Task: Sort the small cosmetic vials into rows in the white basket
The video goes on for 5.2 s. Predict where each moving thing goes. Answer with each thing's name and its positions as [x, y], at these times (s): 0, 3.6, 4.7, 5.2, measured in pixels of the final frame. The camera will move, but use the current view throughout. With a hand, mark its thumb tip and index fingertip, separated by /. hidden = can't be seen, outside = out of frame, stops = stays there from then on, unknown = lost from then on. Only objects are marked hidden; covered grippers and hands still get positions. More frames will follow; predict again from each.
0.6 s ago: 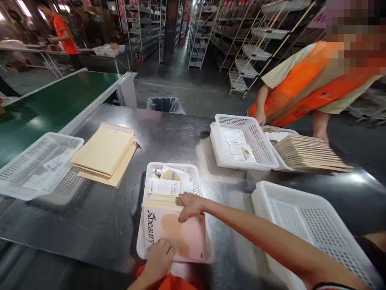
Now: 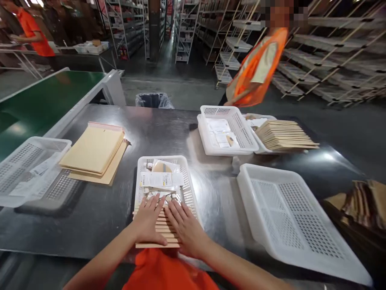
stack of Sbeauty card envelopes: [157, 226] [89, 222] [94, 224] [101, 220]
left hand: [169, 246]/[165, 198] [75, 240]/[78, 221] [82, 213]/[94, 220] unknown
right hand: [172, 245]/[165, 209] [113, 239]/[115, 194] unknown

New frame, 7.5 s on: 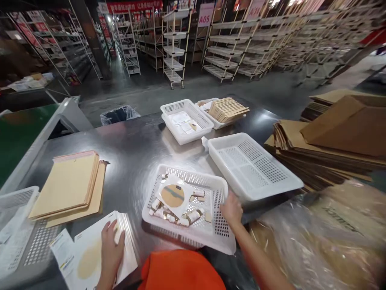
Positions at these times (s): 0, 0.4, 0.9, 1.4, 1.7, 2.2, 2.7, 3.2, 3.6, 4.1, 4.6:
stack of Sbeauty card envelopes: [101, 254] [111, 251] stops
packet with round tan powder puff: [173, 194] [192, 202] [186, 202] [188, 199] [210, 196] stops
white vial with gold cap: hidden hidden hidden hidden hidden [165, 212] [175, 217] [174, 217] [173, 220] [171, 219] [169, 219]
white vial with gold cap: hidden hidden hidden hidden hidden [198, 208] [191, 218] [192, 220] [190, 222] [190, 222] [188, 220]
left hand: [122, 228]/[118, 221] [156, 220]/[152, 211] [155, 222]/[153, 213] [158, 221]/[156, 214] [159, 218]/[151, 210] [160, 217]/[154, 205] [178, 225]/[166, 203] [180, 228]/[169, 207] [175, 229]/[170, 221] [176, 231]/[169, 226] [175, 227]/[165, 208]
right hand: [220, 198]/[223, 189] [191, 203]/[205, 201] [191, 203]/[197, 200] [200, 196]/[200, 196] [222, 194]/[219, 192] [195, 203]/[192, 196] [193, 218]/[182, 211] [191, 227]/[188, 212] [187, 230]/[193, 215] [190, 232]/[195, 225] [192, 234]/[191, 219]

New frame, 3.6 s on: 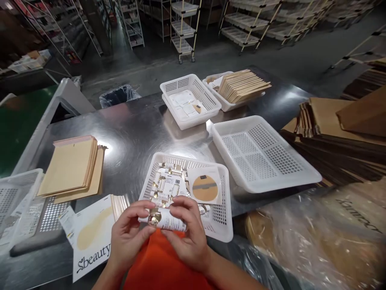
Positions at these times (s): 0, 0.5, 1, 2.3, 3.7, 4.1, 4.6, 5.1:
white vial with gold cap: [151, 215] [148, 214] [147, 214] [148, 205] [127, 203] [129, 203] [136, 192] [138, 193]
white vial with gold cap: [168, 219] [167, 220] [165, 217] [160, 221] [177, 197] [182, 194] [187, 203] [187, 206]
left hand: [153, 224]/[146, 216] [152, 227]/[144, 221] [152, 222]/[143, 202] [147, 209]/[145, 204] [121, 196]/[117, 192] [125, 194]/[125, 192] [132, 196]/[134, 188] [136, 202]/[134, 201]
right hand: [166, 226]/[170, 213] [167, 229]/[170, 225] [168, 232]/[168, 217] [164, 213]/[159, 220] [178, 198]/[172, 197] [186, 187]/[182, 187] [185, 196]/[186, 194] [184, 198]/[186, 196]

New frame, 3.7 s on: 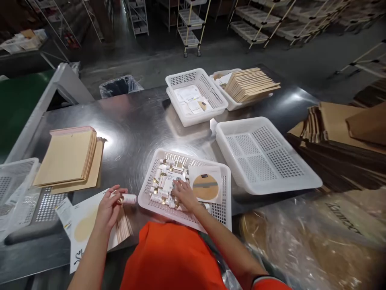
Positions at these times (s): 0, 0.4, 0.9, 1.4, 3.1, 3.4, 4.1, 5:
white vial with gold cap: [127, 198] [128, 198] [135, 187] [137, 188] [128, 171] stops
white vial with gold cap: [177, 193] [183, 192] [187, 201] [186, 203] [186, 204] hidden hidden hidden
left hand: [121, 191]/[117, 186] [124, 189]/[125, 187] [131, 190]/[133, 182] [135, 196]/[133, 195] [127, 175]/[123, 169] [140, 187]/[142, 186] [144, 196]/[141, 183] [144, 195]/[140, 183]
right hand: [178, 195]/[172, 193] [187, 185]/[183, 184] [186, 194]/[187, 191] [184, 196]/[186, 194] [184, 195]/[186, 195] unknown

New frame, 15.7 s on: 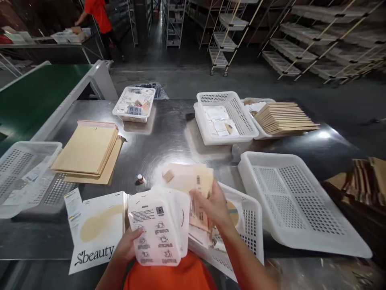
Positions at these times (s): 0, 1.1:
white printed sachets: [157, 227] [135, 230]
pink and yellow sachets: [192, 193] [238, 229]
left hand: [145, 229]/[145, 218] [123, 224]/[123, 214]
right hand: [193, 188]/[199, 179] [247, 219]/[250, 209]

